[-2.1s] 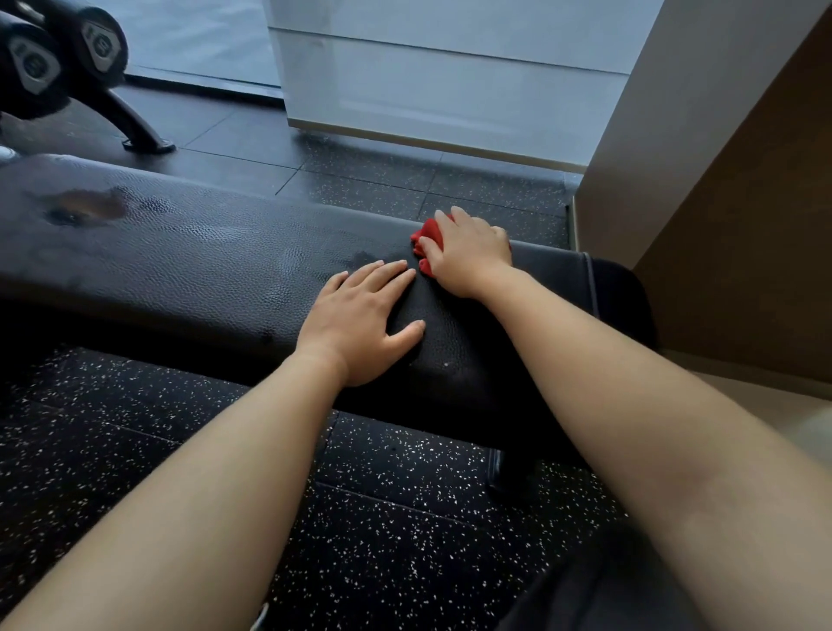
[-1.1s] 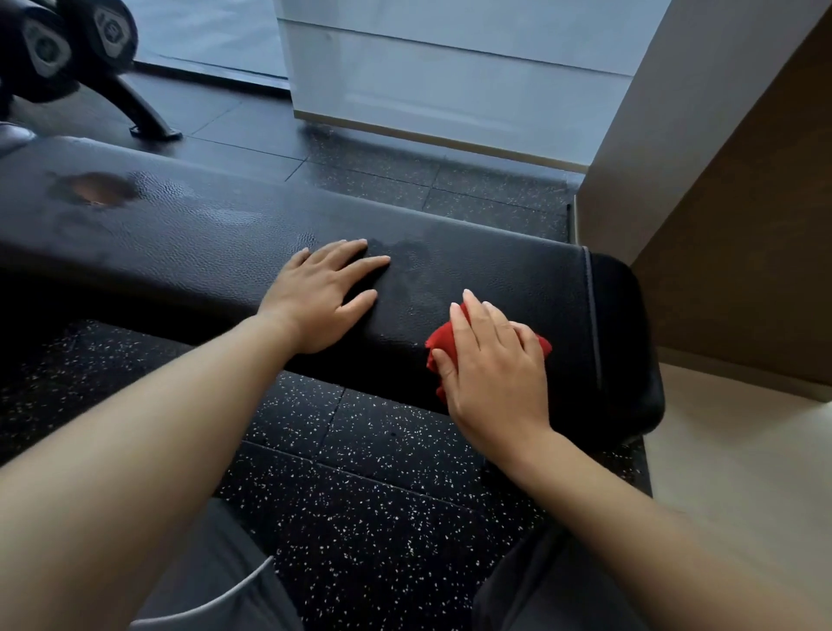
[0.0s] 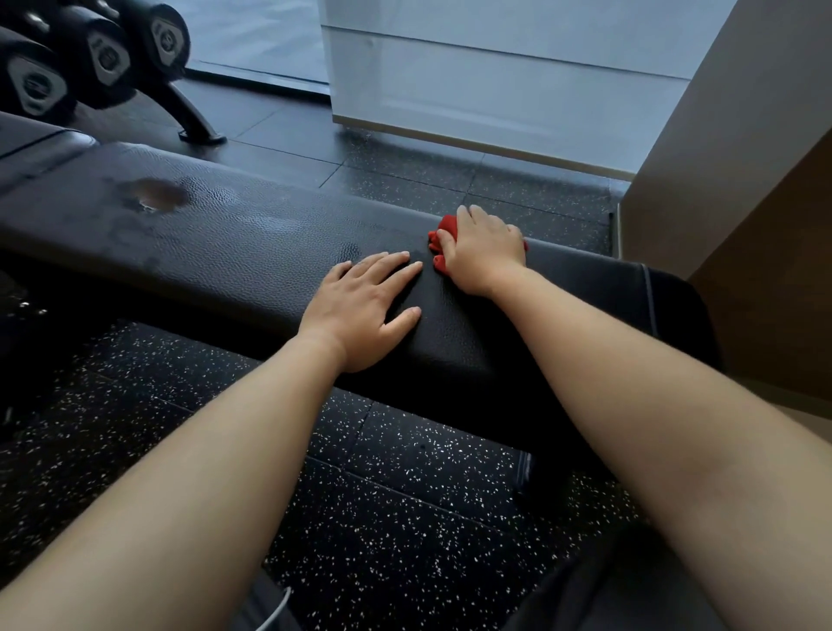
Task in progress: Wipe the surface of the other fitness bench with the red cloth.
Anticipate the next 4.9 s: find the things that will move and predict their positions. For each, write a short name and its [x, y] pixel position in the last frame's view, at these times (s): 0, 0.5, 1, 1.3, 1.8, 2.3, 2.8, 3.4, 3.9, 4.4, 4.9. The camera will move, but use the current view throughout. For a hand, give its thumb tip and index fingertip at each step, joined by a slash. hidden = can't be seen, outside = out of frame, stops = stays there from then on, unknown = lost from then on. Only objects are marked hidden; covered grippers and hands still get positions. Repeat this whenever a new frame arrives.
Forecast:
red cloth: [447, 237] [455, 275] [437, 221] [458, 274] [464, 285] [462, 293] [436, 310] [400, 275] [411, 227] [403, 222] [390, 247]
left hand: [420, 309]/[421, 257] [420, 306]/[420, 259] [419, 307]/[420, 261] [421, 307]/[420, 259] [422, 309]/[421, 260] [423, 309]/[420, 260] [357, 272]/[355, 232] [363, 274]/[356, 230] [363, 269]/[356, 227] [361, 273]/[356, 229] [360, 276]/[355, 229]
right hand: [440, 230]/[461, 222] [448, 267]/[466, 239] [433, 214]/[451, 217] [449, 274]/[463, 242] [436, 294]/[450, 255] [445, 294]/[448, 262] [419, 308]/[421, 276] [389, 278]/[397, 243] [397, 223]/[407, 205] [394, 218]/[399, 203] [379, 247]/[383, 219]

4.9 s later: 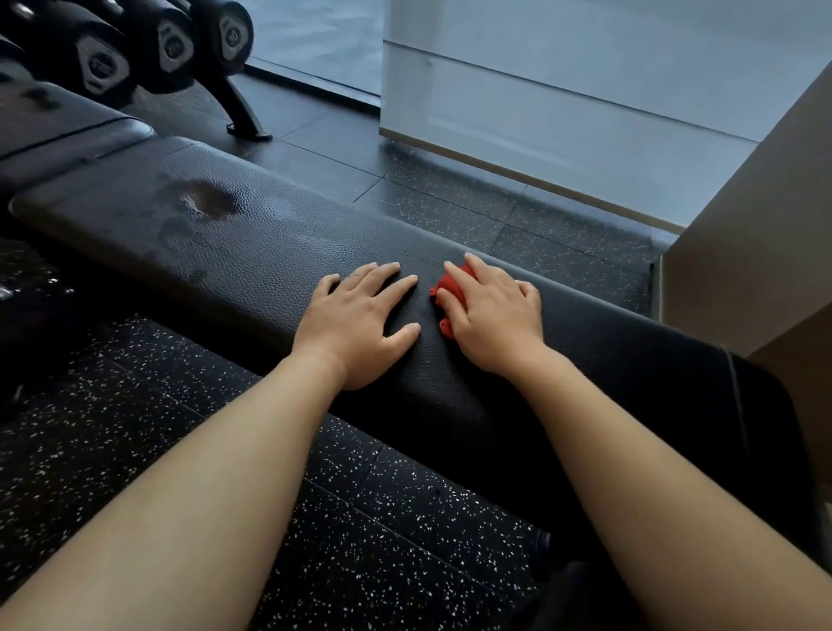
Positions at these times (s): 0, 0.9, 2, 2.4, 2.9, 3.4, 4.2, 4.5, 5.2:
red cloth: [450, 290] [441, 272] [436, 258] [467, 368] [469, 379] [390, 333] [382, 306] [412, 260] [390, 233]
left hand: [419, 323]/[416, 267] [420, 323]/[415, 266] [418, 323]/[414, 268] [414, 323]/[411, 269] [410, 320]/[411, 274] [348, 282]/[355, 247] [341, 281]/[349, 241] stops
right hand: [439, 290]/[445, 258] [421, 268]/[445, 236] [427, 250]/[438, 229] [450, 368]/[456, 317] [457, 376]/[467, 333] [372, 325]/[381, 284] [368, 299]/[384, 262] [400, 252]/[418, 230] [381, 225]/[399, 205]

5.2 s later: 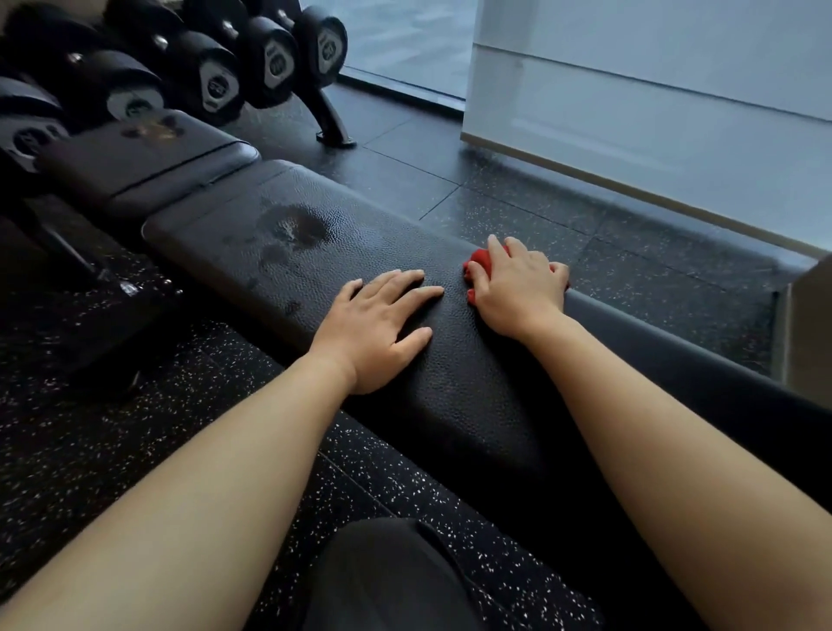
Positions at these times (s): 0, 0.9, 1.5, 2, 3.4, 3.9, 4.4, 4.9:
red cloth: [480, 267] [476, 266] [469, 253] [471, 256] [498, 291] [505, 284] [508, 286] [494, 299]
left hand: [431, 329]/[441, 281] [430, 295]/[437, 254] [432, 294]/[439, 252] [444, 264]/[447, 225] stops
right hand: [473, 259]/[491, 236] [467, 261]/[486, 237] [460, 245]/[478, 234] [463, 248]/[483, 233] [496, 282]/[522, 254] [503, 272]/[528, 249] [500, 276]/[527, 252] [485, 289]/[514, 261]

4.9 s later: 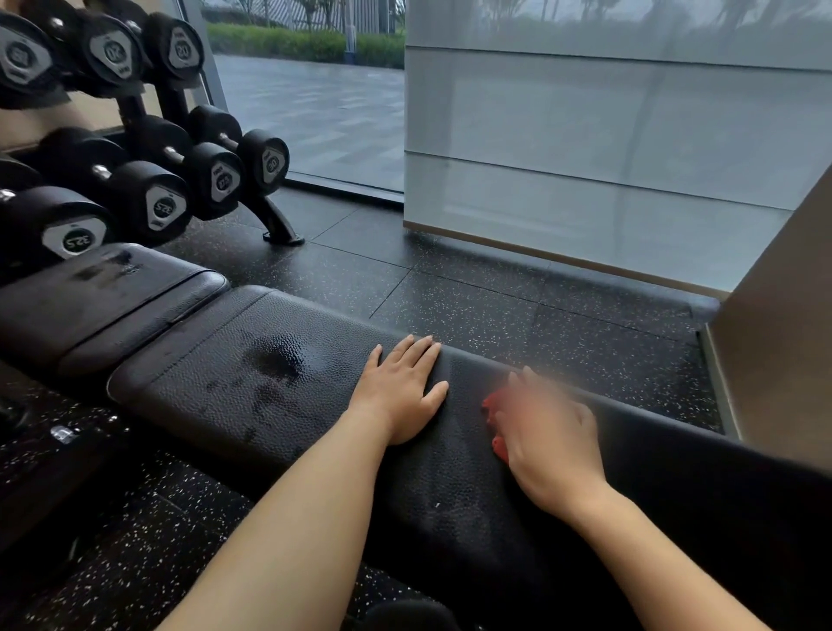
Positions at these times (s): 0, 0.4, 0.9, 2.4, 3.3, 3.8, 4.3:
red cloth: [501, 411] [484, 371] [476, 410] [426, 425] [420, 373] [416, 383] [414, 375]
left hand: [445, 377]/[437, 335] [444, 378]/[437, 335] [433, 404]/[429, 357] [408, 425]/[403, 367] [399, 404]/[407, 354] [398, 402]/[402, 352] [398, 404]/[396, 350]
right hand: [495, 406]/[507, 367] [481, 363]/[490, 341] [471, 407]/[478, 372] [413, 436]/[430, 412] [413, 367]/[425, 337] stops

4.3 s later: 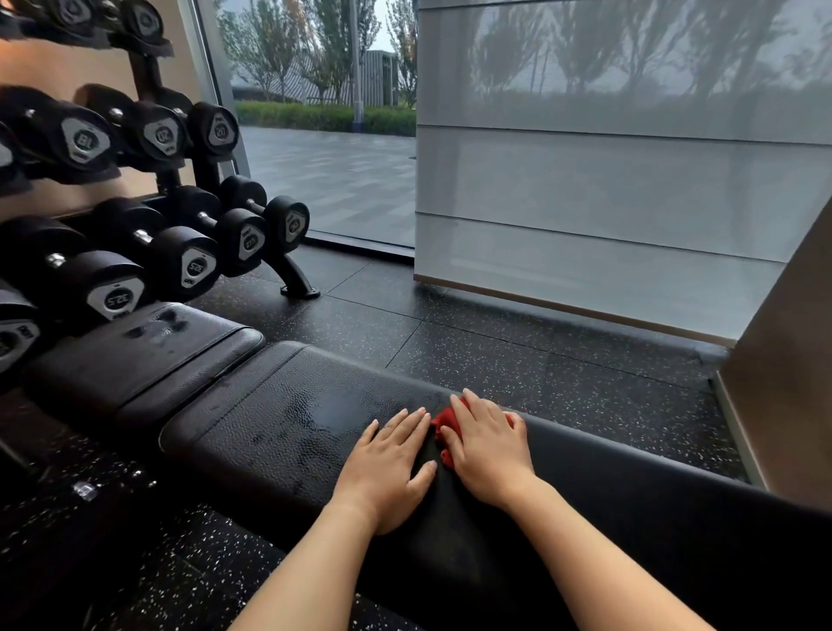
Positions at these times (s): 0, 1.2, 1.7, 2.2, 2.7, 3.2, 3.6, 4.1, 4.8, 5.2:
red cloth: [447, 427] [422, 411] [415, 400] [413, 390] [428, 472] [426, 469] [432, 496] [446, 549] [455, 557] [408, 470]
left hand: [435, 455]/[430, 402] [394, 410]/[387, 373] [394, 410]/[386, 374] [394, 409]/[386, 373] [401, 430]/[391, 387] [401, 444]/[396, 398] [402, 443]/[400, 399] [398, 445]/[399, 401] [397, 447]/[398, 403] [356, 439]/[363, 401]
right hand: [443, 424]/[451, 390] [417, 405]/[422, 378] [411, 396]/[417, 371] [407, 386]/[416, 366] [422, 478]/[423, 442] [416, 465]/[425, 423] [423, 497]/[425, 453] [444, 559]/[445, 515] [452, 568]/[455, 521] [399, 471]/[409, 426]

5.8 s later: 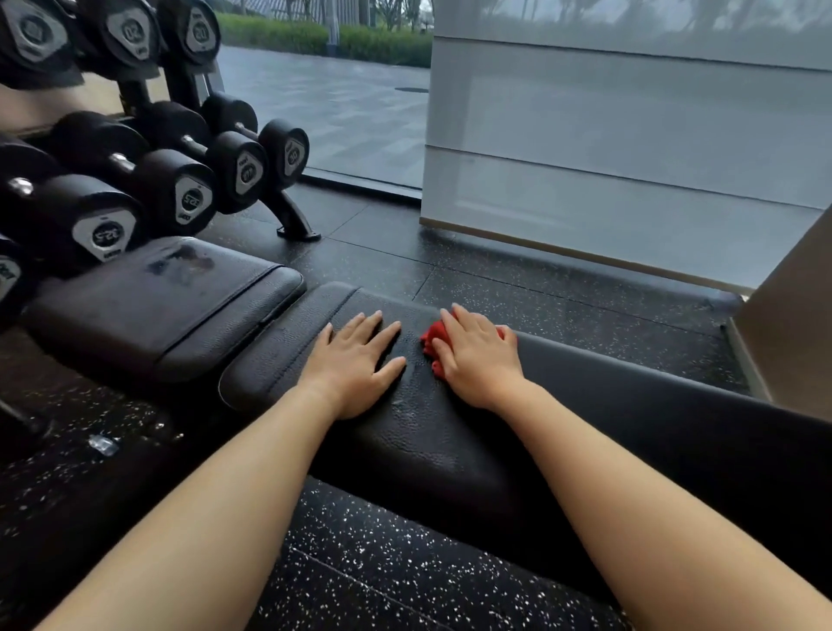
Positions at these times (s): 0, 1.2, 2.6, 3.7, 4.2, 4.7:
red cloth: [437, 340] [439, 325] [427, 319] [408, 335] [398, 320] [372, 314]
left hand: [402, 356]/[398, 316] [403, 358]/[397, 315] [408, 359]/[398, 313] [388, 351]/[377, 307] [353, 325]/[347, 290] [351, 327]/[345, 291]
right hand: [434, 338]/[441, 309] [435, 318]/[443, 295] [423, 313]/[429, 292] [410, 331]/[401, 304] [389, 311]/[392, 293] [365, 309]/[372, 282]

